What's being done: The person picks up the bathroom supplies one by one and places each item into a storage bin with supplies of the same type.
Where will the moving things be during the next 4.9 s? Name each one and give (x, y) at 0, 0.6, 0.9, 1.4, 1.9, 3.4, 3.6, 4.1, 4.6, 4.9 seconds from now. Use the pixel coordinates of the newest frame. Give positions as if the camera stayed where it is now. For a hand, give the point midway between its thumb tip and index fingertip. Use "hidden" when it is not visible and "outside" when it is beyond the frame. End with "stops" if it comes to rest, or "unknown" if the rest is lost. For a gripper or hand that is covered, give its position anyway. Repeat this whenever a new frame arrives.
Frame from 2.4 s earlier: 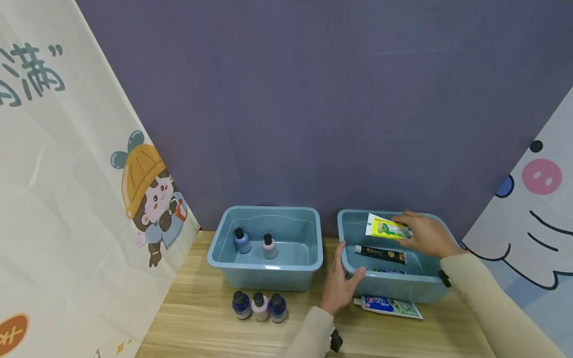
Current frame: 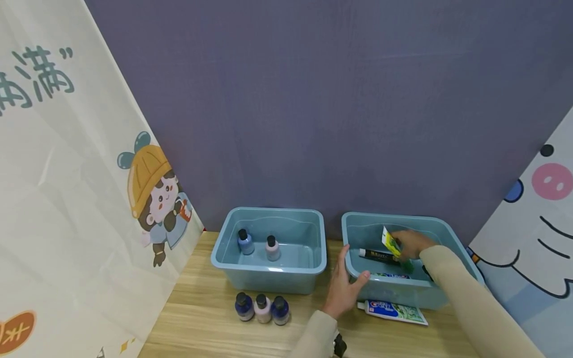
yellow and green toothpaste tube: (394, 247) (387, 264) stops
right hand: (398, 255) (399, 246) (398, 242) (398, 253) (404, 281) (388, 319) (387, 320) stops

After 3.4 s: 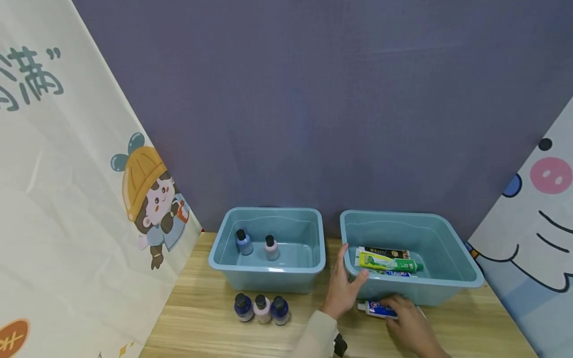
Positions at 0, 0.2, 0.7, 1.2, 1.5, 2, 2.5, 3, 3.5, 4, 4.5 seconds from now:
blue and white Crest toothpaste tube: (389, 311) (389, 313) (389, 316) (390, 317) (390, 317) (390, 318) (391, 318) (393, 317) (395, 314) (397, 312) (401, 310)
right hand: (388, 316) (388, 318) (389, 320) (390, 321) (390, 321) (390, 322) (391, 323) (393, 322) (396, 319) (397, 316) (402, 312)

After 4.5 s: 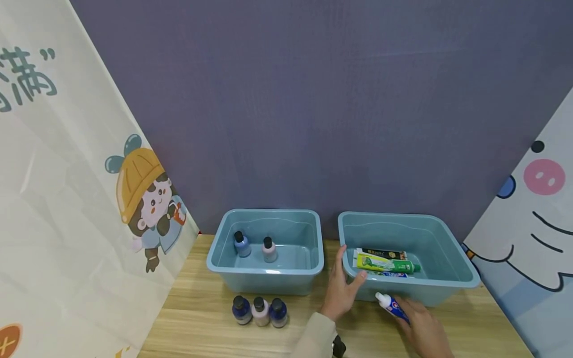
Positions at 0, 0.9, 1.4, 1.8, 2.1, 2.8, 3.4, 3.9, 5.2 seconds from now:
blue and white Crest toothpaste tube: (399, 310) (404, 307) (406, 302) (409, 298) (411, 293) (413, 288) (415, 282) (416, 273) (412, 257)
right hand: (400, 313) (405, 312) (409, 307) (412, 302) (414, 297) (415, 294) (419, 287) (420, 276) (414, 260)

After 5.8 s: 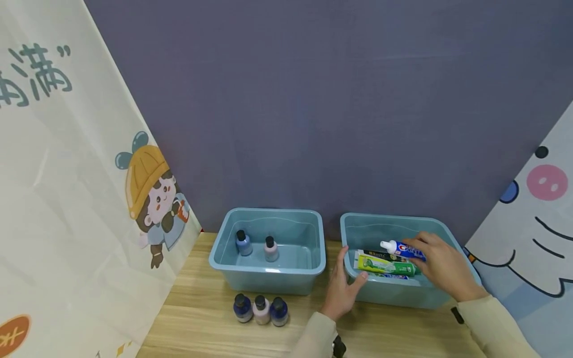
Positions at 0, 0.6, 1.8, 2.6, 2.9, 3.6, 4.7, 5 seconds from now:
blue and white Crest toothpaste tube: (410, 252) (404, 245) (399, 241) (395, 240) (376, 258) stops
left hand: (359, 260) (359, 260) (359, 260) (359, 260) (359, 260) (359, 260) (353, 302) (342, 314)
right hand: (409, 255) (406, 251) (399, 245) (395, 244) (398, 238) (393, 244) (364, 259) (346, 264)

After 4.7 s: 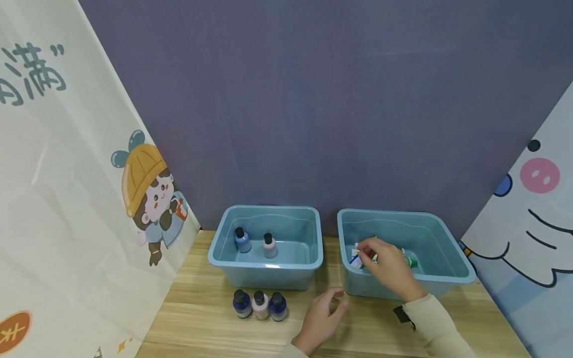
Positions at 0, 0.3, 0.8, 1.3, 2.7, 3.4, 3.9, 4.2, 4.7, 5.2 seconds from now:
dark blue bottle with black cap: (242, 303) (242, 303) (242, 303) (242, 303) (243, 303) (243, 303) (242, 304) (238, 303) (232, 297) (231, 293)
left hand: (350, 297) (339, 309) (309, 306) (277, 297) (240, 298) (242, 298) (242, 298) (237, 297) (231, 290) (229, 286)
right hand: (361, 254) (343, 260) (316, 254) (314, 247) stops

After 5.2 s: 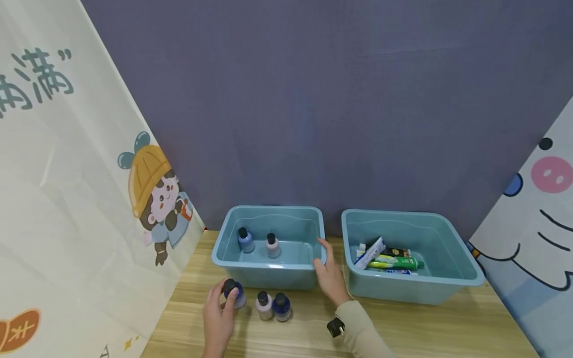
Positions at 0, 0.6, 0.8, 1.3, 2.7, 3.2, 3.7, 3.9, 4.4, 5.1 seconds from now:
dark blue bottle with black cap: (234, 293) (232, 289) (232, 287) (234, 285) (232, 277) (233, 271) (234, 262) (233, 258) (238, 247) (243, 237)
left hand: (232, 286) (232, 281) (232, 279) (232, 277) (228, 269) (230, 261) (230, 253) (231, 250) (237, 237) (244, 226)

